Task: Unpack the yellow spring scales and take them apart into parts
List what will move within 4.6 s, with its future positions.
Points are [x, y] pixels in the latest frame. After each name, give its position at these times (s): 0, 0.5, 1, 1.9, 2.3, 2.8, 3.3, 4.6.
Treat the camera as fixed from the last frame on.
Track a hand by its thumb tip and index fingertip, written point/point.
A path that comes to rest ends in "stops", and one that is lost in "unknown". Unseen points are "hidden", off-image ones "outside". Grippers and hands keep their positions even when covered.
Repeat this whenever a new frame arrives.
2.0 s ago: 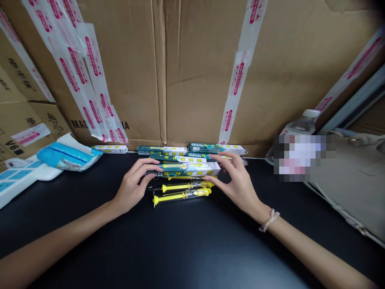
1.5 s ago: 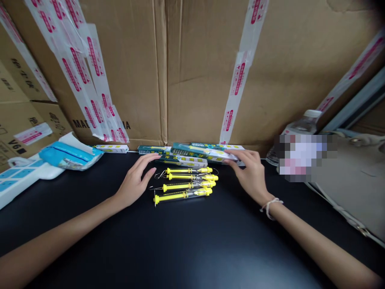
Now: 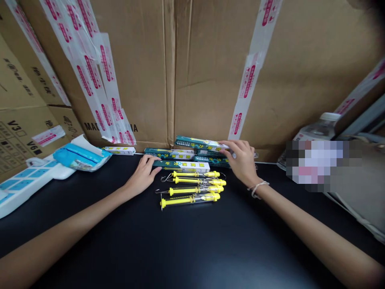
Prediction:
teal and white scale box: [203, 145] [203, 142] [202, 135] [159, 143] [168, 150] [166, 151] [168, 151] hidden
teal and white scale box: [168, 153] [171, 154] [164, 155] [145, 157] [145, 158] [146, 160] [148, 160] [154, 154]
left hand: [161, 167]/[162, 160] [168, 159]/[169, 151] unknown
right hand: [224, 149]/[219, 144] [222, 146]/[218, 141] [222, 145]/[219, 136] [181, 145]/[176, 139] [182, 151]/[185, 141] [185, 153]/[186, 144] [185, 150]/[186, 145] [180, 161]/[179, 158]

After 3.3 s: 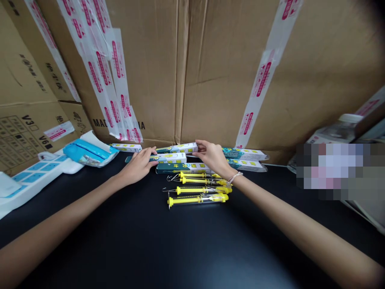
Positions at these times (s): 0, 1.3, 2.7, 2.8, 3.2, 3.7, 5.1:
teal and white scale box: [158, 157] [164, 151] [194, 173] stops
left hand: [156, 160]/[156, 156] [157, 155]/[157, 149] [164, 171]/[174, 163] [161, 171]/[172, 163] [165, 172]/[177, 165] [175, 180]/[176, 166] [174, 178]/[178, 165]
right hand: [192, 149]/[193, 143] [187, 159]/[185, 156] [225, 184]/[221, 169] [225, 185]/[221, 175] [231, 179]/[223, 175] [225, 184]/[222, 178] [234, 175]/[231, 180]

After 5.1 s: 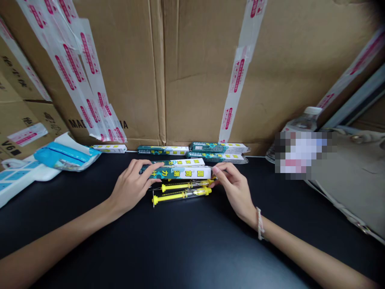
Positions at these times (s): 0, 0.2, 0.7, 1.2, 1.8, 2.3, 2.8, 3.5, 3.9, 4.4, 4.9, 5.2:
teal and white scale box: [177, 172] [177, 172] [177, 171] [176, 166] [175, 164] [177, 171] [177, 172] [170, 165] [165, 164] [159, 149] [165, 157] [162, 154]
yellow spring scale: hidden hidden hidden hidden hidden hidden hidden [211, 162] [209, 162] [200, 170] [188, 181] [187, 182]
left hand: [158, 177]/[161, 164] [158, 177]/[161, 164] [158, 176]/[160, 164] [157, 176]/[159, 163] [157, 173]/[159, 161] [159, 177]/[161, 164] [159, 178]/[162, 165] [154, 172]/[156, 160] [149, 169]/[152, 158] [142, 163]/[143, 151] [145, 166]/[151, 154] [140, 163]/[147, 153]
right hand: [214, 170]/[213, 174] [214, 169]/[211, 171] [213, 174]/[210, 175] [212, 172]/[212, 172] [218, 171]/[209, 161] [212, 171]/[212, 175] [212, 174]/[205, 172] [228, 161]/[220, 160] [226, 162]/[222, 160] [224, 166]/[220, 164] [210, 179]/[204, 174] [211, 179]/[205, 173]

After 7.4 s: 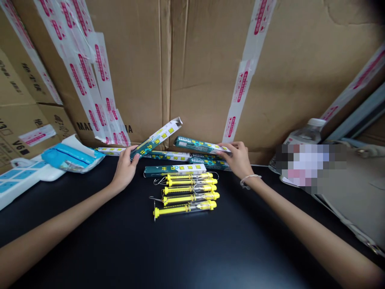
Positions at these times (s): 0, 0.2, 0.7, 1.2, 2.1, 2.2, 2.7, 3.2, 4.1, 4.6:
teal and white scale box: [156, 138] [161, 140] [172, 141] [213, 136] [207, 155] [207, 156] [206, 157] [208, 149] [213, 154] [211, 153]
teal and white scale box: [203, 146] [189, 145] [175, 155] [174, 157] [161, 158] [161, 158] [159, 159] [156, 157] [169, 145] [206, 155]
left hand: [138, 154]/[139, 147] [139, 153]/[141, 144] [152, 147]/[155, 139] [169, 162]/[171, 152] [155, 160]/[159, 151] [155, 160]/[158, 152] [152, 161]/[154, 152] [148, 156]/[152, 152] [158, 148]/[160, 143] [197, 157]/[199, 152]
right hand: [219, 149]/[217, 146] [202, 147]/[202, 142] [190, 145]/[202, 129] [229, 141]/[230, 135] [222, 170]/[221, 152] [222, 170]/[220, 151] [220, 163]/[219, 156] [223, 150]/[222, 144] [229, 159]/[233, 151] [230, 160]/[227, 147]

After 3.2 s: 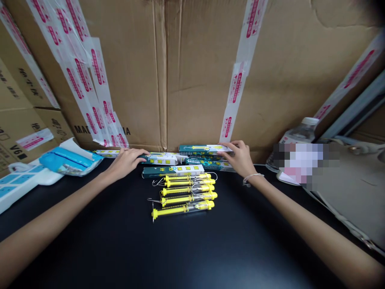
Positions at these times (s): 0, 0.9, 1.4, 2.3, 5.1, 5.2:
teal and white scale box: [206, 149] [211, 154] [208, 153] [204, 151] [182, 147] [182, 147]
teal and white scale box: [154, 158] [167, 147] [203, 156] [202, 159] [181, 155] [180, 155]
teal and white scale box: [211, 163] [211, 163] [211, 163] [211, 163] [182, 162] [181, 162]
left hand: [147, 157]/[150, 154] [156, 150]/[158, 145] [195, 157]/[197, 152] unknown
right hand: [220, 151]/[219, 144] [227, 159]/[231, 151] [227, 159]/[224, 147] [223, 160]/[223, 155] [202, 163]/[206, 151] [202, 161]/[205, 151]

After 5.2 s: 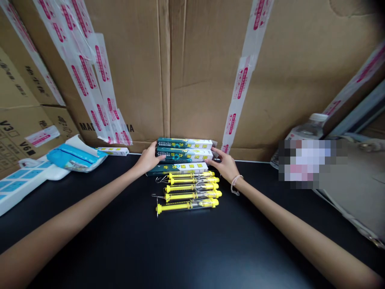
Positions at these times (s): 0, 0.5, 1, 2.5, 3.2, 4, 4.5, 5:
teal and white scale box: [185, 144] [185, 143] [185, 143] [182, 123] [186, 144] [183, 143] stops
teal and white scale box: [177, 168] [177, 168] [177, 168] [177, 168] [177, 165] [205, 170] [188, 169] [188, 170]
left hand: [166, 150]/[165, 145] [167, 165]/[160, 152] [165, 172]/[163, 165] [162, 131]/[165, 125] [175, 145]/[176, 134] [163, 171]/[161, 164] [163, 173]/[161, 163] unknown
right hand: [205, 158]/[208, 148] [210, 161]/[215, 149] [212, 161]/[210, 153] [210, 157]/[207, 153] [195, 168]/[193, 162] [218, 176]/[225, 164] [214, 180]/[217, 162] [216, 181]/[215, 167]

